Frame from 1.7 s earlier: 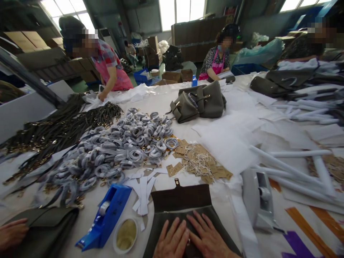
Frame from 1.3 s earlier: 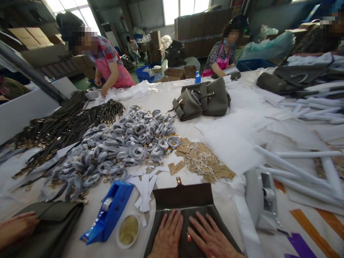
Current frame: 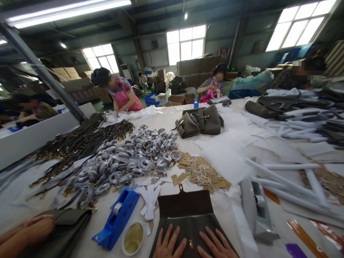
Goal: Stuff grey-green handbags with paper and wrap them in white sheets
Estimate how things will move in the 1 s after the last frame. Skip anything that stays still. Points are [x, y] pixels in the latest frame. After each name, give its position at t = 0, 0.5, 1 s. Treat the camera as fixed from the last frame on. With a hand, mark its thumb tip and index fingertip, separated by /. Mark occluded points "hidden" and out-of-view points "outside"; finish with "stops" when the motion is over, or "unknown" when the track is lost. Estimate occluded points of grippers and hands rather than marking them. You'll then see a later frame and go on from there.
grey-green handbag with flap: [188, 225] [187, 217] [186, 209]

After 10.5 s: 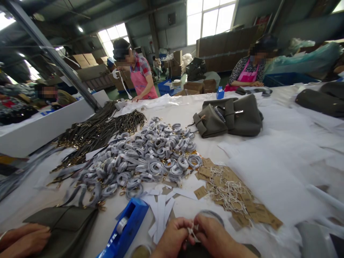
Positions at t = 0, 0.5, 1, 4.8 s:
white foam tube: [326, 198] [326, 198] hidden outside
brown cardboard hang tag: hidden hidden [171, 206] [180, 214]
left hand: [191, 232]/[194, 228] [191, 229]/[196, 231] [169, 202]/[171, 206] unknown
right hand: [200, 234]/[195, 232] [200, 223]/[198, 226] [212, 226]/[204, 221] [342, 230]/[325, 214]

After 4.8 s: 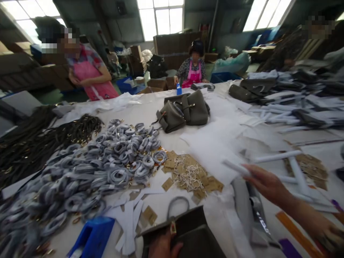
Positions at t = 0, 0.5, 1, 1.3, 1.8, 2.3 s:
white foam tube: [246, 172] [173, 228] [175, 231] [176, 236] [178, 236] [181, 234]
right hand: [246, 180]/[240, 172] [179, 232]/[174, 225] [179, 238]/[175, 230] [186, 238]/[182, 241] [195, 240]/[188, 239] [203, 227]/[202, 217]

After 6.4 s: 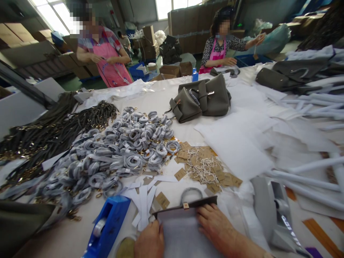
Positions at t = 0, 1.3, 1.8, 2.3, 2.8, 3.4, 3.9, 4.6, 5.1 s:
white wrapping sheet: [185, 237] [190, 236] [193, 236] [193, 237] [192, 241] [194, 238] [193, 239] [199, 237] [198, 238]
right hand: [199, 230]/[195, 222] [197, 222]/[196, 220] [198, 231]/[196, 218] [199, 239]/[200, 224] [205, 227]/[206, 221] [212, 213]/[215, 215] [212, 213]/[217, 215] [211, 212]/[216, 214] [214, 226]/[206, 213]

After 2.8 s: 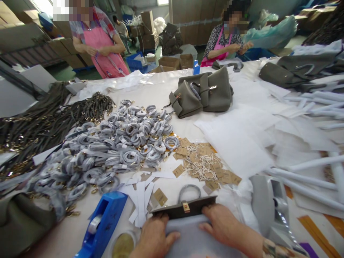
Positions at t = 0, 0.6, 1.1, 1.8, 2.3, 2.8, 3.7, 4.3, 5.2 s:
grey-green handbag with flap: [188, 224] [189, 223] [190, 225] [189, 223] [190, 225] [190, 231] [190, 237] stops
white wrapping sheet: [189, 238] [192, 235] [191, 236] [196, 234] [196, 235] [197, 241] [198, 248] [197, 240] [194, 239]
left hand: [175, 233]/[169, 224] [168, 222]/[161, 219] [159, 225]/[158, 228] [198, 255]/[198, 225] [197, 256]/[197, 224] outside/[195, 244] outside/[198, 252] outside/[198, 242] outside/[196, 236]
right hand: [203, 224]/[204, 217] [211, 210]/[213, 212] [210, 209]/[214, 211] [210, 209]/[214, 210] [212, 223]/[204, 210] [212, 223]/[203, 212] outside outside [197, 253]/outside

